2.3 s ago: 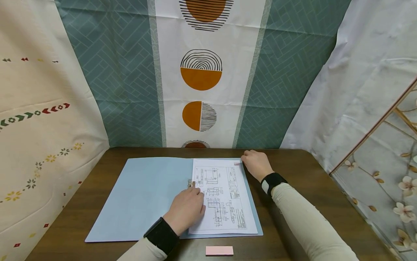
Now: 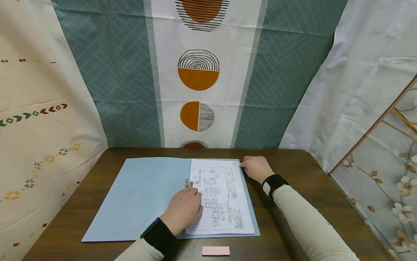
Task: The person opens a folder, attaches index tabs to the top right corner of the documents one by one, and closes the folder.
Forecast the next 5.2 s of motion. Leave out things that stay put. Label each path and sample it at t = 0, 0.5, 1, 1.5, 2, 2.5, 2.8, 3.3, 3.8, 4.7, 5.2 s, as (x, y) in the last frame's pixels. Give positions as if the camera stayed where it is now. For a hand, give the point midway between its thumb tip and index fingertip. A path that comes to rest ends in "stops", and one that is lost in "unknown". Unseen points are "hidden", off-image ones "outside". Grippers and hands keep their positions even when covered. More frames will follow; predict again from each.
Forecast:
left hand: (198, 204) (209, 195) (230, 177) (236, 176) (236, 173) (234, 171) (235, 173) (234, 173) (233, 175) (233, 206) (232, 224)
right hand: (241, 166) (241, 167) (241, 167) (240, 168) (241, 168) (241, 168) (240, 168) (241, 168) (241, 168) (245, 189) (245, 200)

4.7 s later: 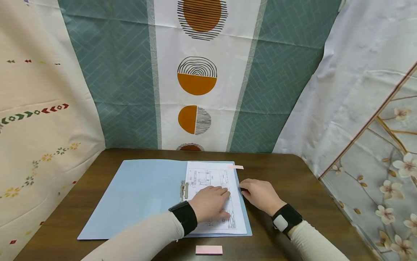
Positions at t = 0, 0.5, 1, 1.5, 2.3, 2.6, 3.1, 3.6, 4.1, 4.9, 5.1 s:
pink index tab: (237, 167) (237, 167) (237, 167) (237, 167) (238, 168) (223, 152) (187, 150) (166, 156) (149, 159) (146, 162) (149, 156)
white technical drawing sheet: (214, 184) (214, 184) (212, 195) (212, 196) (217, 189) (212, 186) (197, 188) (183, 189) (173, 192) stops
left hand: (227, 206) (226, 224) (224, 230) (223, 225) (210, 205) (196, 204) (174, 207) (161, 210) (156, 213) (163, 216) (160, 219)
right hand: (239, 190) (239, 201) (240, 205) stops

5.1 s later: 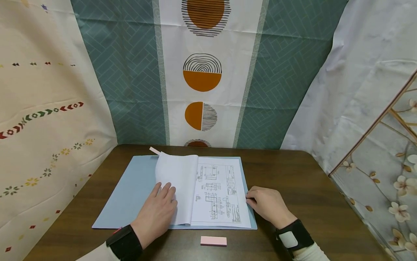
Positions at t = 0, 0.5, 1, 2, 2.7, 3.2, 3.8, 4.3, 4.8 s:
left hand: (167, 211) (163, 213) (177, 206) (205, 223) (206, 245) (205, 247) (206, 246) (206, 244) (207, 242)

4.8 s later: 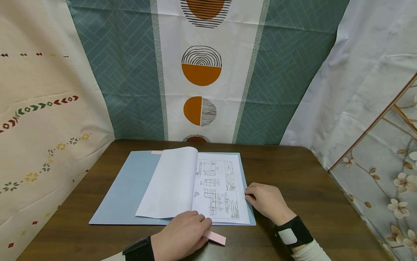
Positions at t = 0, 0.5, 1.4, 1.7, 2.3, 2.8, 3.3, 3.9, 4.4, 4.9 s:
pad of pink index tabs: (214, 237) (215, 237) (224, 217) (225, 203) (222, 188) (219, 185) (218, 182) stops
left hand: (206, 239) (207, 240) (215, 219) (216, 205) (213, 193) (211, 189) (210, 186) stops
right hand: (244, 197) (244, 197) (243, 197) (243, 197) (243, 197) (238, 184) (223, 183) (218, 184) stops

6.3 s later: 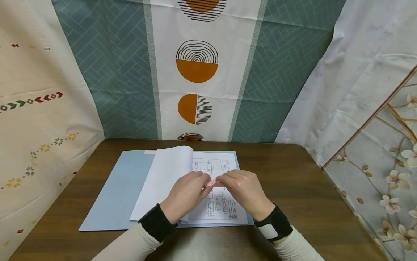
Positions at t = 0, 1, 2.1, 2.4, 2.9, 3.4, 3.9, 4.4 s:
pad of pink index tabs: (214, 184) (216, 187) (214, 191) (214, 198) (217, 220) (218, 232) stops
pink index tab: hidden (215, 183) (222, 173) stops
left hand: (210, 188) (211, 191) (209, 195) (209, 201) (211, 222) (208, 233) (207, 238) (208, 238)
right hand: (215, 185) (217, 183) (226, 174) stops

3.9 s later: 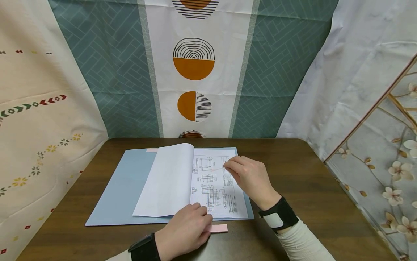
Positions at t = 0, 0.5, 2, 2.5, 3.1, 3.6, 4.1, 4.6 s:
pink index tab: (221, 168) (221, 168) (231, 156) (233, 152) stops
left hand: (206, 232) (207, 232) (199, 195) stops
right hand: (224, 169) (224, 169) (233, 158) (236, 153) (236, 150) (236, 153) stops

